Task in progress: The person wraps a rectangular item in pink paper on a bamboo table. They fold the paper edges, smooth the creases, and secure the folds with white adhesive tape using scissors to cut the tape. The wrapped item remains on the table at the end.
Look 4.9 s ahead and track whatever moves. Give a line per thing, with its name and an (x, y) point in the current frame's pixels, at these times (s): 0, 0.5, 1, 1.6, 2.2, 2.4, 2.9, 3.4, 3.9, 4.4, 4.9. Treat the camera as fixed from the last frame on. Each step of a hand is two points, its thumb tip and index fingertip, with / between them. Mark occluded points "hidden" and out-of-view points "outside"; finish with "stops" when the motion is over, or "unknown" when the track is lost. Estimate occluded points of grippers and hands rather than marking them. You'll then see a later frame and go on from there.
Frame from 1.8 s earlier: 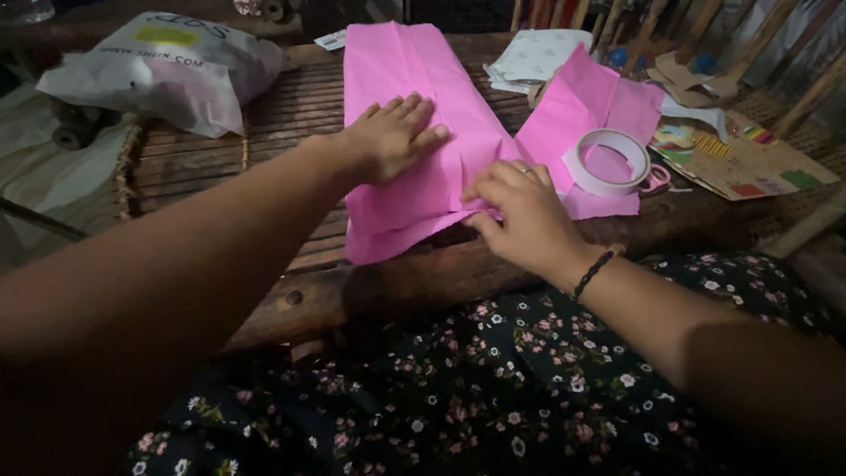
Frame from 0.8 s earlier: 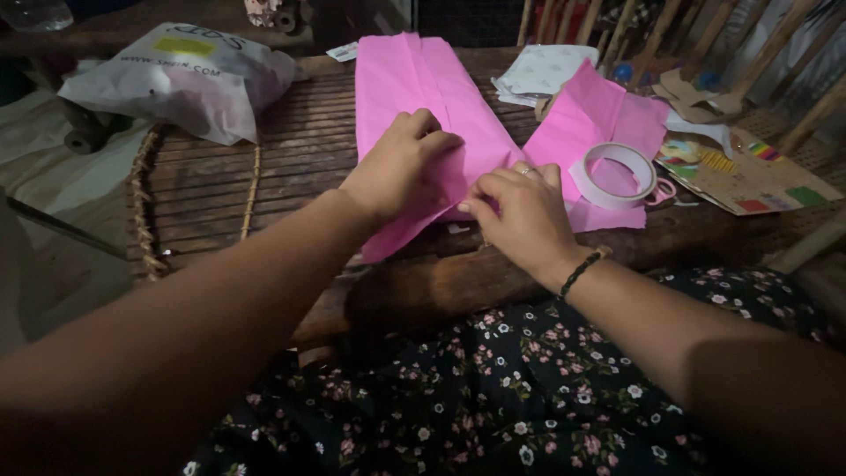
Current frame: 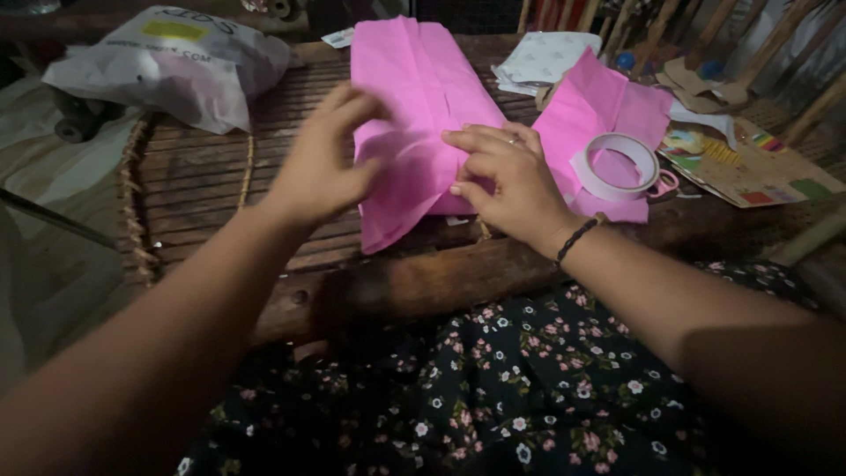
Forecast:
box wrapped in pink paper: (423, 119) (420, 122) (420, 122) (418, 121) (418, 120) (418, 122) (416, 127) (390, 139) (384, 149) (379, 155) (368, 154)
left hand: (382, 165)/(393, 123) (359, 246)/(384, 220) (386, 243)/(380, 218) (408, 249)/(381, 243) (383, 179)/(371, 171) (390, 186)/(376, 171) (412, 152)/(361, 125) (333, 67)/(331, 108) (356, 126)/(332, 98) (343, 135)/(338, 121) (318, 93)/(322, 96)
right hand: (455, 190)/(469, 188) (453, 192)/(464, 185) (453, 186)/(466, 183) (452, 190)/(465, 186) (449, 192)/(464, 188) (449, 193)/(466, 188) (448, 190)/(469, 176) (444, 129)/(437, 146) (332, 220)/(360, 179) (431, 116)/(425, 97) (429, 95)/(420, 75)

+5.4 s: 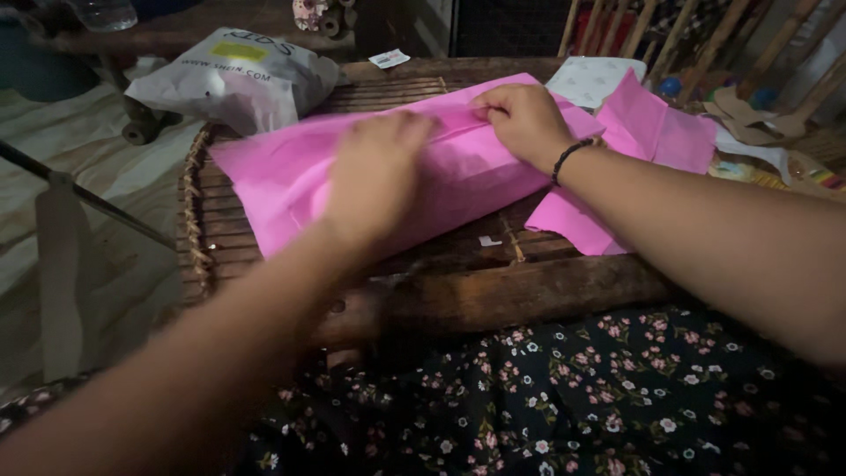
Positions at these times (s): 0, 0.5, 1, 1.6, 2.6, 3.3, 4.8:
white tape roll: (667, 196) (667, 196) (667, 196) (667, 196) (663, 185) (610, 142) (462, 87)
left hand: (407, 156)/(430, 123) (382, 192)/(406, 169) (390, 129)/(388, 125) (348, 157)/(353, 150) (409, 165)/(376, 150) (478, 131)/(456, 126) (434, 73)/(427, 43)
right hand: (490, 111)/(475, 103) (482, 119)/(474, 113) (481, 135)/(476, 126) (510, 147)/(485, 139) (609, 214)/(627, 199) (557, 185)/(569, 165) (613, 110)/(609, 96)

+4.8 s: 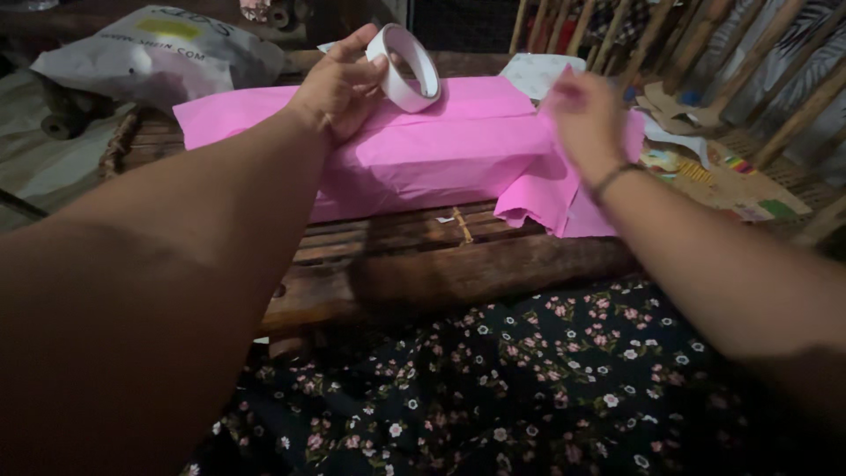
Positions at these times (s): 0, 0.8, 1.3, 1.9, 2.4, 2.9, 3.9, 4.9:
white tape roll: (406, 67) (398, 68) (397, 69) (394, 69) (401, 76) (412, 73) (424, 54) (436, 60)
pink-handled scissors: hidden (630, 158) outside (365, 10) (352, 22) (359, 10) (497, 36) (497, 22)
left hand: (383, 58)/(374, 27) (378, 69)/(362, 48) (375, 74)/(359, 46) (371, 74)/(359, 41) (368, 76)/(354, 45) (388, 62)/(375, 43) (417, 41)/(421, 19) (434, 43)/(442, 23)
right hand: (557, 101)/(553, 87) (624, 167)/(673, 149) outside (373, 18)/(371, 28) (376, 39)/(368, 12) (387, 28)/(384, 4) (495, 54)/(528, 61) (500, 32)/(524, 55)

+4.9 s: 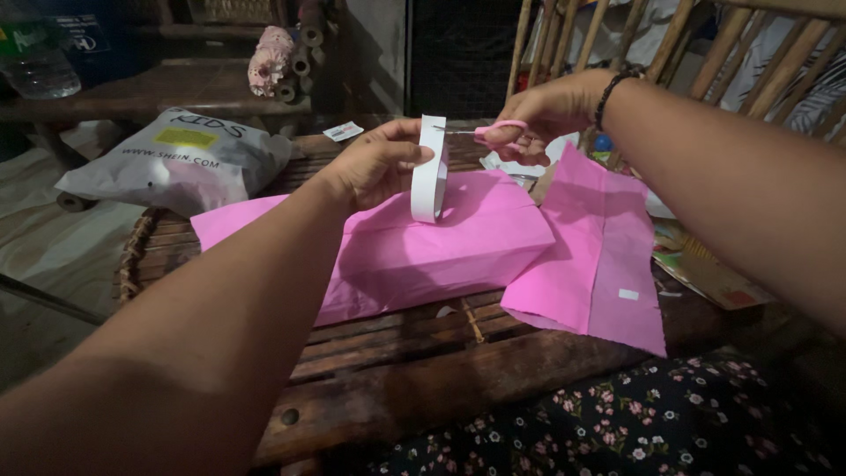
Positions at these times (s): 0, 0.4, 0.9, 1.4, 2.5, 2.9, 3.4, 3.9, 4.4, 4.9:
pink-handled scissors: (486, 131) (477, 132) (478, 132) (486, 121) (490, 129) (501, 137) (507, 148) (488, 145) (485, 151) (482, 153)
small piece of white tape: hidden hidden hidden (437, 118) (444, 121) (436, 125) (423, 96) (415, 96) (411, 99) (404, 100)
left hand: (427, 153)/(434, 131) (425, 152)/(433, 128) (427, 152)/(434, 130) (429, 152)/(440, 121) (432, 159)/(444, 118) (432, 159)/(442, 123) (427, 155)/(422, 98) (431, 152)/(411, 97) (428, 152)/(404, 106) (425, 153)/(395, 106)
right hand: (490, 140)/(515, 157) (482, 143)/(509, 154) (484, 144)/(515, 146) (501, 129)/(516, 127) (498, 148)/(522, 149) (503, 158)/(532, 146) (513, 165)/(518, 166) (493, 162)/(516, 165) (489, 166)/(504, 174) (490, 172)/(517, 172)

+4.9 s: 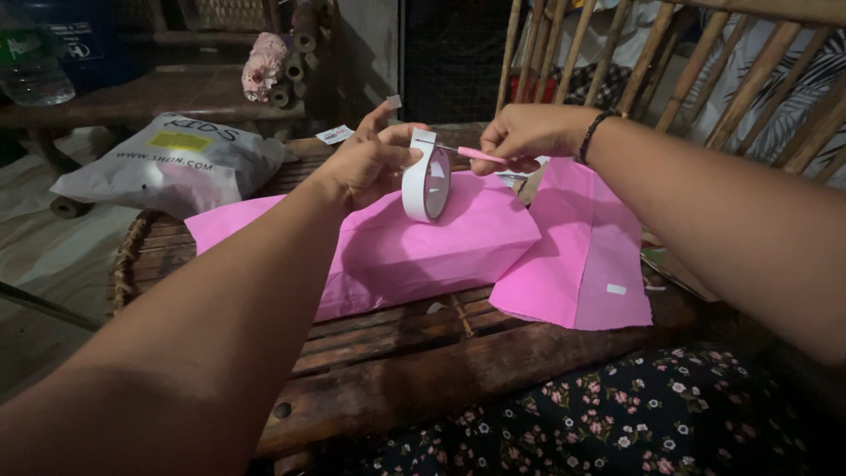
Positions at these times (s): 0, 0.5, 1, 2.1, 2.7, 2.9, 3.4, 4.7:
white tape roll: (426, 181) (427, 186) (428, 194) (388, 183) (414, 171) (424, 173) (441, 177) hidden
pink-handled scissors: (469, 152) (475, 150) (484, 148) (390, 186) (404, 195) (403, 204) (420, 218) (558, 274)
small piece of white tape: (393, 102) (396, 103) (396, 106) hidden (323, 187) (319, 184) (313, 184) (342, 150)
small piece of white tape: hidden (427, 138) (435, 141) hidden hidden hidden hidden (408, 189)
left hand: (414, 153)/(384, 107) (414, 153)/(382, 113) (410, 159)/(385, 115) (382, 157)/(327, 158) (372, 171)/(342, 177) (374, 170)/(346, 169) (362, 180)/(320, 181) (390, 192)/(345, 155)
right hand: (478, 171)/(505, 170) (482, 170)/(506, 164) (484, 174)/(516, 153) (391, 201)/(410, 168) (416, 213)/(423, 172) (425, 222)/(424, 178) (440, 228)/(440, 191) (419, 177)/(412, 174)

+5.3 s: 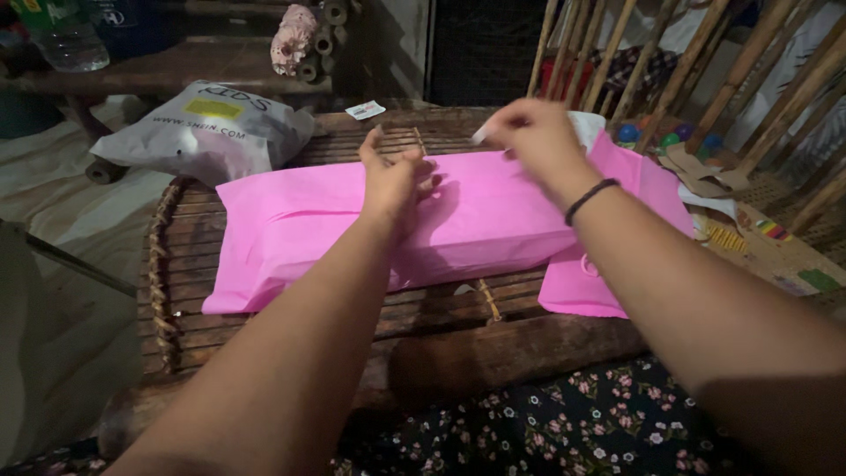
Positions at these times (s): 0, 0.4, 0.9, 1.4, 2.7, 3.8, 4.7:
small piece of white tape: (378, 128) (391, 118) (449, 107) (446, 102) (454, 118) (454, 103) (456, 116)
small piece of white tape: (480, 136) (501, 105) (511, 107) (522, 95) (499, 190) (515, 104) (499, 144)
left hand: (422, 159)/(381, 133) (441, 183)/(387, 125) (457, 205)/(439, 100) (440, 194)/(436, 98) (451, 194)/(448, 115) (445, 187)/(446, 99) (449, 190)/(450, 114)
right hand: (494, 135)/(493, 132) (518, 206)/(515, 109) (545, 198)/(526, 109) (522, 188)/(534, 102) (507, 192)/(508, 187) (523, 183)/(522, 109) (508, 169)/(510, 147)

